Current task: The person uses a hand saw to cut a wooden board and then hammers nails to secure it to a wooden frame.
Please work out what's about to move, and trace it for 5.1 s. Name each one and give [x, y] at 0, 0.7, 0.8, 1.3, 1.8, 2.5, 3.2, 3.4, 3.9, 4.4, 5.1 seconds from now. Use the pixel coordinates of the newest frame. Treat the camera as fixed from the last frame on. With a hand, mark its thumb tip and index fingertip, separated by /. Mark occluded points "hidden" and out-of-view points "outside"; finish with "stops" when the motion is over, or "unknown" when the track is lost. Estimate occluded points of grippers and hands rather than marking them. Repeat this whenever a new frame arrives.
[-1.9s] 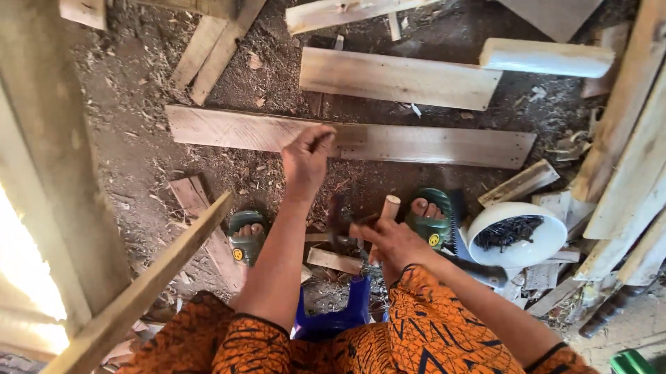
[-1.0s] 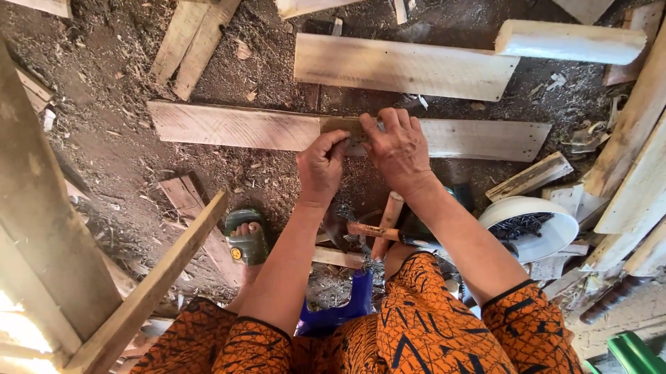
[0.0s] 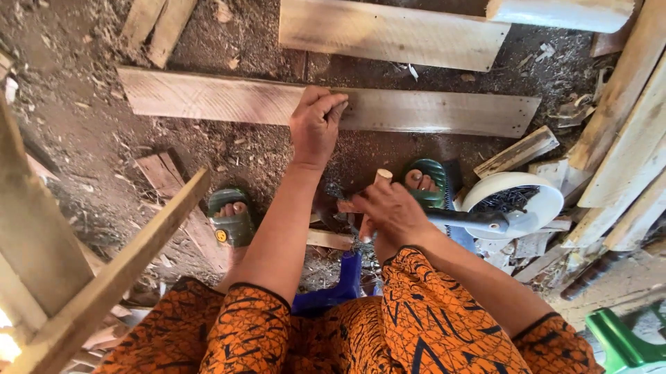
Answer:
claw hammer: [401, 212] [384, 129] [369, 134] [353, 147] [363, 138] [346, 148] [365, 139] [361, 139] [375, 133] [379, 135] [384, 133]
small dark wooden patch: [352, 101] [340, 102] hidden hidden hidden [331, 107] [324, 108] [330, 107] [336, 104] [325, 109] [323, 105]
left hand: [347, 101]/[346, 99] [340, 101]/[341, 102] [338, 101]/[338, 104] [332, 101]/[332, 105] [328, 107]/[324, 103] [328, 104]/[320, 108] [314, 105]/[314, 101] [320, 100]/[322, 101] [324, 99]/[326, 85] [324, 117]/[318, 91] [306, 109]/[310, 93]
right hand: [369, 206]/[357, 193] [386, 157]/[390, 154] [383, 164]/[379, 141] [382, 171]/[369, 143] [384, 165]/[377, 141] [376, 177]/[364, 147] [381, 168]/[379, 142] [380, 164]/[376, 141] [387, 163]/[387, 138] [390, 166]/[392, 138] [395, 164]/[398, 138]

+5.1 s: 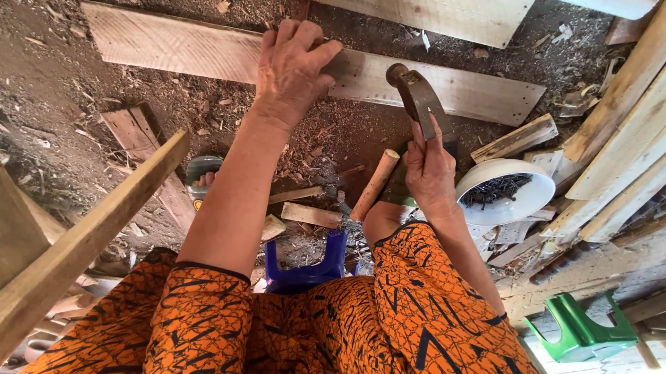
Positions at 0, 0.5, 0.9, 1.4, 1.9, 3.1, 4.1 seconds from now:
claw hammer: [419, 107] [379, 113] [353, 100] [437, 96] [616, 125] outside outside
long plank with nail holes: [453, 90] [453, 90] [453, 90] [453, 90] [453, 90] [428, 86] [463, 86]
small dark wooden patch: [348, 64] [346, 67] [340, 65] [343, 61] [355, 70] [351, 67] [360, 55]
left hand: [326, 66]/[336, 47] [326, 65]/[333, 48] [321, 56]/[324, 50] [325, 66]/[330, 47] [330, 88]/[349, 39] [331, 94]/[341, 44] [336, 85]/[351, 30]
right hand: [416, 144]/[426, 115] [395, 145]/[401, 114] [383, 136]/[380, 100] [445, 133]/[445, 134] [570, 111]/[603, 81] [440, 102]/[441, 64] [556, 110]/[577, 79]

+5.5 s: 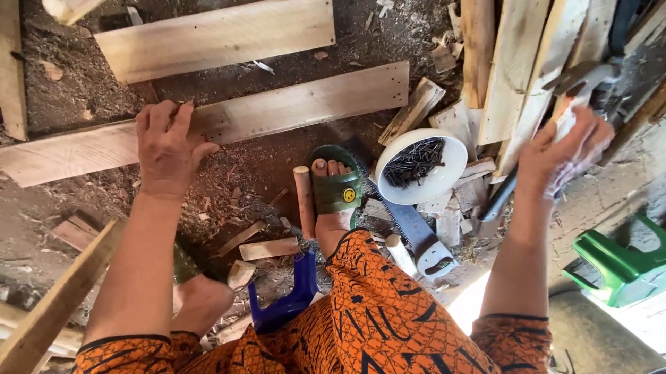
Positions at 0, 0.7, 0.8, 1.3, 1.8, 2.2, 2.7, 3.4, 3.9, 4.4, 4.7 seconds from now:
thick rounded white wood block: hidden outside outside [357, 19] stops
short reddish flat board: [402, 19] [402, 19] [402, 19] [402, 19] [402, 19] [395, 49] [389, 58] [381, 55] [393, 67] [378, 77] [378, 77]
right hand: [551, 131]/[561, 104] outside [441, 36]/outside [403, 41]/outside outside/[428, 11] [408, 42]/[406, 31] [417, 89]/[422, 53] [395, 62]/[377, 28] [412, 77]/[407, 54] [422, 97]/[399, 57] [444, 106]/[449, 93]

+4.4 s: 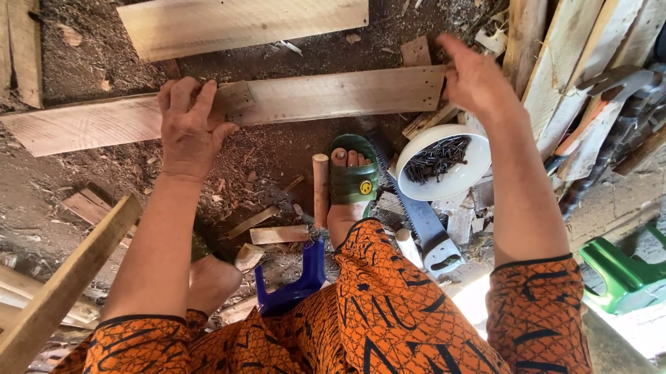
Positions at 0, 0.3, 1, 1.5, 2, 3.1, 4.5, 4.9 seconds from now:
long plank with nail holes: [341, 95] [341, 95] [341, 95] [341, 95] [342, 112] [336, 109] [370, 89] [369, 90]
small dark wooden patch: [234, 98] [234, 100] [232, 102] [243, 113] [252, 116] [247, 113] [231, 108] [231, 108]
short pale wood scrap: [431, 121] [431, 121] [415, 118] [424, 131] [424, 131] [424, 131] [424, 131] [423, 125]
left hand: [240, 121]/[216, 84] [245, 122]/[216, 84] [240, 122]/[214, 88] [254, 148]/[219, 93] [245, 139]/[229, 103] [245, 136]/[231, 94] [350, 103]/[371, 67] [349, 102]/[370, 65]
right hand: [455, 81]/[434, 36] [476, 93]/[482, 79] [450, 95]/[455, 55] [328, 130]/[306, 104] [288, 135]/[262, 95] [469, 102]/[476, 68] [438, 115]/[491, 54] [433, 118]/[486, 35]

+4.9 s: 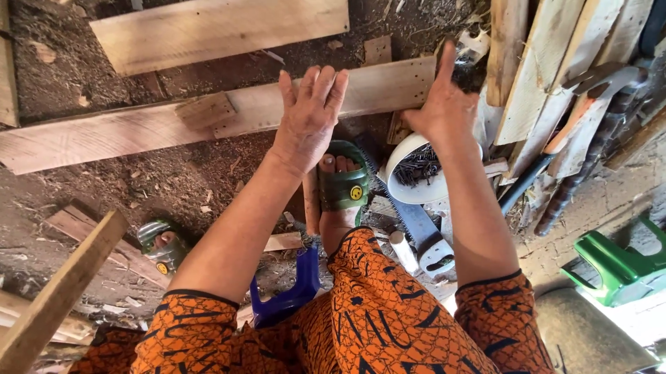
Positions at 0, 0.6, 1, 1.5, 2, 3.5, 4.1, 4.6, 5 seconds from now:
long plank with nail holes: [343, 93] [343, 87] [349, 97] [325, 115] [321, 115] [319, 122] stops
small dark wooden patch: [206, 111] [206, 111] [206, 111] [208, 138] [211, 138] [216, 139] [216, 134] stops
short pale wood scrap: [401, 126] [467, 74] [444, 65] [415, 54] stops
left hand: [325, 105]/[342, 69] [323, 99]/[341, 64] [332, 125]/[332, 84] [211, 164]/[163, 126] [208, 164]/[174, 126] [208, 155]/[189, 131] [213, 163]/[184, 124] [201, 145]/[185, 123] [215, 160]/[185, 120]
right hand: [409, 119]/[458, 38] [467, 71]/[508, 10] [438, 86]/[445, 37] [268, 151]/[234, 113] [269, 146]/[233, 118] [248, 133]/[216, 116] [246, 153]/[207, 119] [249, 152]/[211, 116] [250, 152]/[214, 117]

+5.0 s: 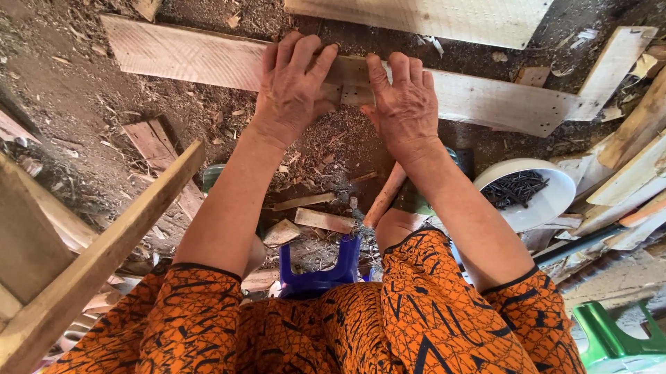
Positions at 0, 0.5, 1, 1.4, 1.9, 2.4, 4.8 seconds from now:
claw hammer: [618, 225] [618, 225] [618, 225] [618, 225] [618, 225] [618, 225] [457, 180]
long plank with nail holes: [458, 98] [458, 96] [461, 93] [464, 89] [466, 90] [465, 89] [443, 116]
small dark wooden patch: [350, 71] [350, 72] [348, 69] [348, 65] [352, 65] [352, 63] [338, 90]
left hand: [328, 102]/[337, 45] [332, 104]/[335, 46] [336, 99]/[332, 49] [335, 76]/[334, 42] [333, 74]/[334, 41] [342, 92]/[341, 35] [321, 96]/[322, 68]
right hand: [372, 106]/[372, 54] [372, 106]/[371, 55] [370, 105]/[369, 50] [373, 102]/[372, 46] [376, 102]/[377, 47] [376, 100]/[375, 44] [451, 222]/[442, 201]

